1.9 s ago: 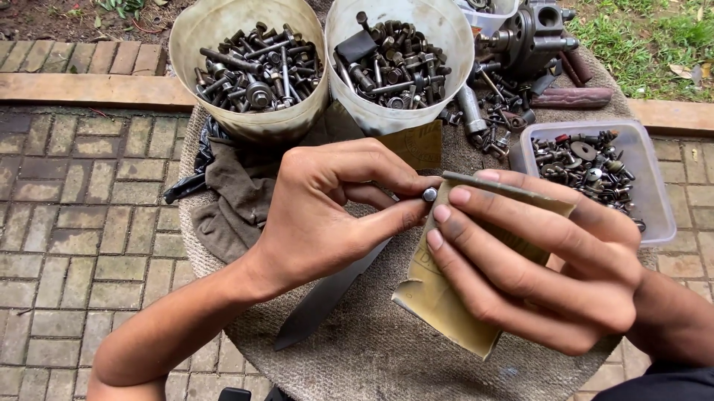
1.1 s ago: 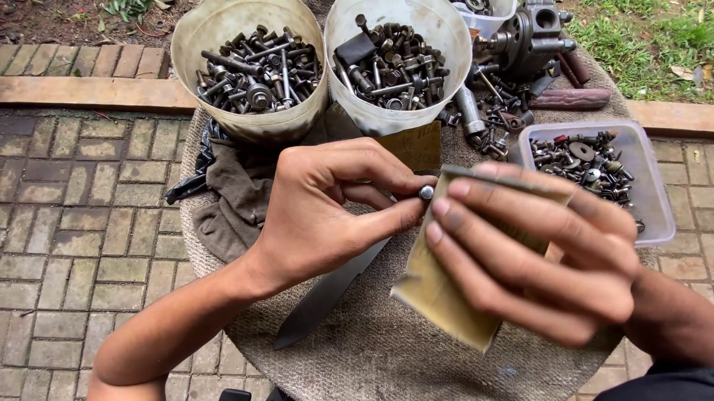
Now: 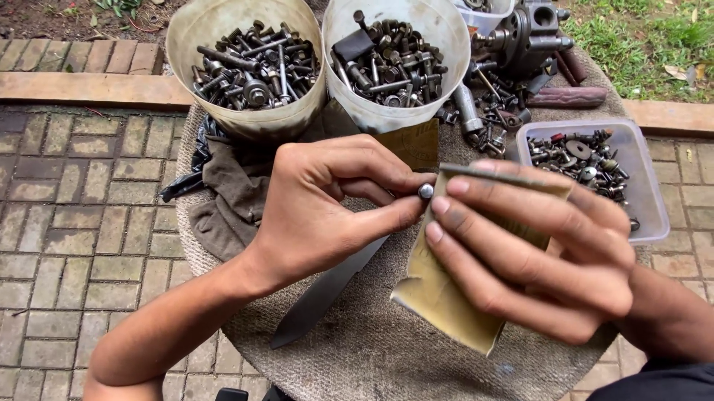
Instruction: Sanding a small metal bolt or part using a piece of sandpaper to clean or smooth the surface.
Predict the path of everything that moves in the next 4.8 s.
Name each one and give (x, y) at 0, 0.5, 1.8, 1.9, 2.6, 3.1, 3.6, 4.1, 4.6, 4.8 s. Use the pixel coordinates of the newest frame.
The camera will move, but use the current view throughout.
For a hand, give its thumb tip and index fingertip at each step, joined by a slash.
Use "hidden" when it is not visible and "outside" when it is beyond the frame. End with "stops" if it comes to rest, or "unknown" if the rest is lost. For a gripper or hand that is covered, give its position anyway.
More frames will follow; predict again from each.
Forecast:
right hand: (443, 237)/(426, 231) (441, 231)/(425, 232) (445, 250)/(426, 240) (452, 231)/(432, 226) (450, 225)/(433, 221) (450, 226)/(434, 222) (445, 227)/(430, 222) (450, 224)/(432, 223) (443, 229)/(428, 230) (443, 243)/(424, 240)

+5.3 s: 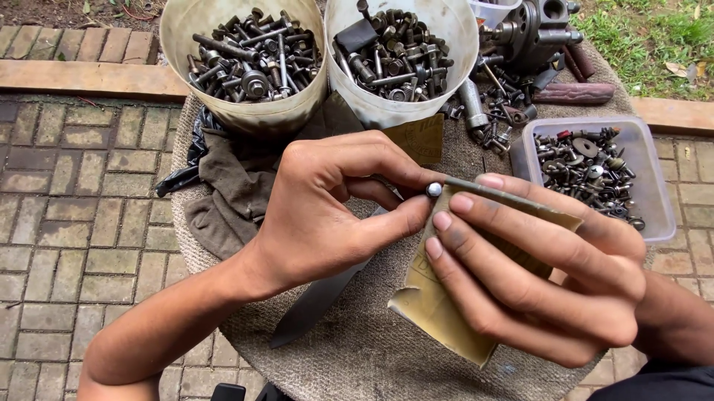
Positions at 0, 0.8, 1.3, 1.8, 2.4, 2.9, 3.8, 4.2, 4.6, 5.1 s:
folded yellow-backed sandpaper sheet: (480, 271) (488, 262) (494, 248) (521, 243) (503, 242) (496, 257) stops
left hand: (435, 198)/(433, 184) (437, 202)/(435, 186) (436, 200)/(437, 187) (430, 190)/(448, 175) (432, 189)/(437, 187) (421, 186)/(434, 190) (416, 188)/(434, 199) stops
right hand: (450, 252)/(430, 246) (449, 233)/(437, 233) (451, 233)/(442, 220) (491, 213)/(463, 212) (469, 213)/(447, 215) (463, 235)/(441, 229) (464, 239)/(442, 226) (464, 236)/(444, 222) (456, 248)/(439, 234) (462, 249)/(440, 228)

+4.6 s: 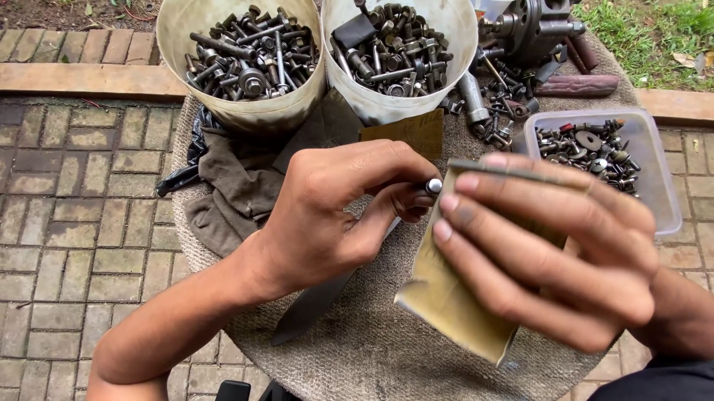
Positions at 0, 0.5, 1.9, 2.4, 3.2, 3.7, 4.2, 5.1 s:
folded yellow-backed sandpaper sheet: (488, 258) (489, 253) (484, 266) (484, 266) (533, 188) (510, 227) (511, 229) (499, 237)
left hand: (416, 182)/(430, 192) (414, 183)/(432, 192) (411, 181)/(433, 193) (415, 182)/(433, 190) (406, 179)/(432, 181) (401, 171)/(433, 173) (407, 173)/(432, 181) (419, 184)/(433, 184)
right hand: (451, 242)/(434, 229) (457, 244)/(436, 223) (452, 247)/(432, 240) (445, 247)/(429, 240) (469, 186)/(457, 168) (485, 207)/(453, 185) (487, 219)/(459, 189) (465, 229)/(447, 204)

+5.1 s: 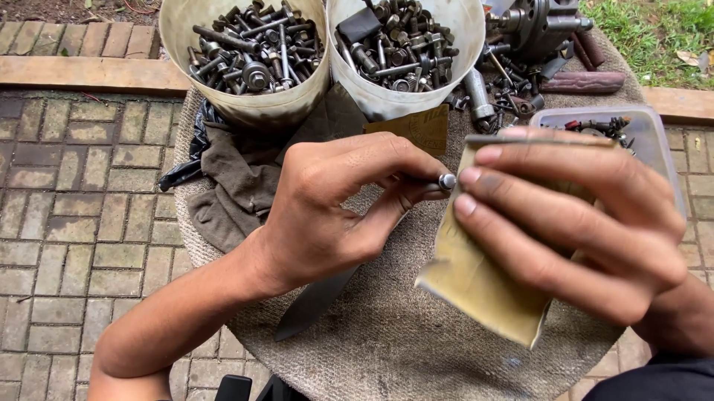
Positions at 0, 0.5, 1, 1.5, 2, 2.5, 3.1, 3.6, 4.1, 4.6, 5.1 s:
right hand: (472, 226)/(454, 200) (477, 224)/(457, 197) (481, 229)/(457, 199) (476, 235)/(453, 205) (474, 235)/(455, 205) (471, 235)/(453, 208) (471, 229)/(456, 203) (474, 221)/(455, 203) (475, 221)/(455, 207) (476, 210)/(457, 200) (479, 232)/(455, 210)

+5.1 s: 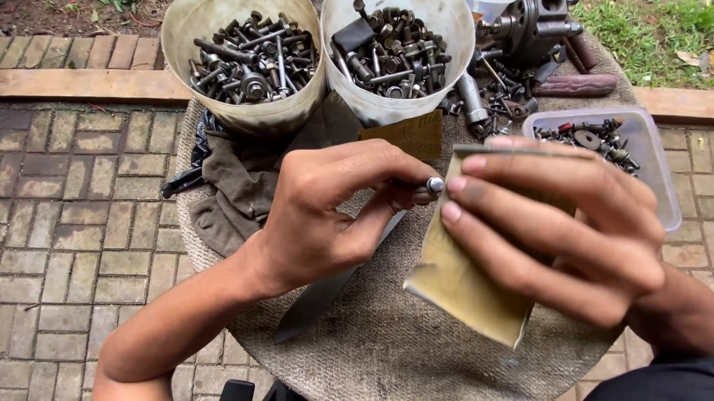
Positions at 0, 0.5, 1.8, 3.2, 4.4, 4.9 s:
folded yellow-backed sandpaper sheet: (494, 241) (492, 247) (484, 261) (495, 250) (483, 269) (484, 275)
right hand: (462, 231)/(440, 211) (456, 246)/(436, 217) (439, 254)/(432, 232) (461, 224)/(443, 218) (444, 246)/(431, 243) (448, 252)/(431, 249)

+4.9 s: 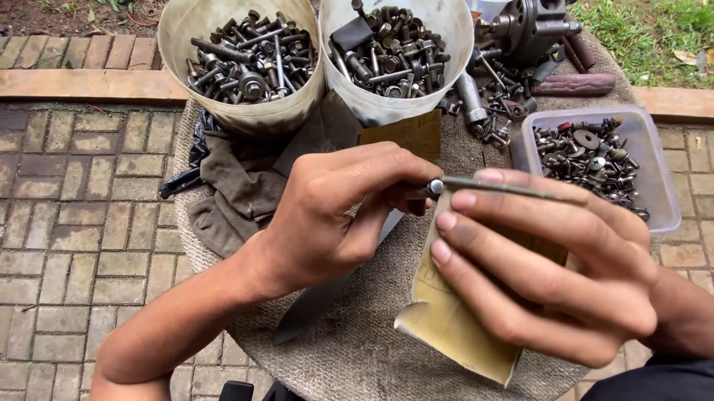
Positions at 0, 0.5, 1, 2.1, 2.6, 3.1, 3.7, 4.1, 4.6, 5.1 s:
folded yellow-backed sandpaper sheet: (485, 276) (490, 265) (487, 268) (489, 274) (490, 273) (488, 266) (486, 269) (492, 242) (498, 243) (500, 245)
left hand: (401, 180)/(438, 179) (409, 182)/(433, 179) (411, 184)/(435, 181) (417, 187)/(433, 184) (413, 184)/(436, 183) (415, 184)/(438, 180) (409, 181)/(439, 180) (398, 174)/(437, 183) (425, 187)/(432, 180) (437, 195)/(428, 188)
right hand: (449, 253)/(432, 250) (450, 249)/(434, 238) (449, 253)/(433, 238) (456, 250)/(437, 248) (457, 248)/(438, 246) (445, 251)/(434, 236) (447, 253)/(432, 242) (458, 231)/(438, 214) (461, 221)/(446, 211) (459, 222)/(446, 211)

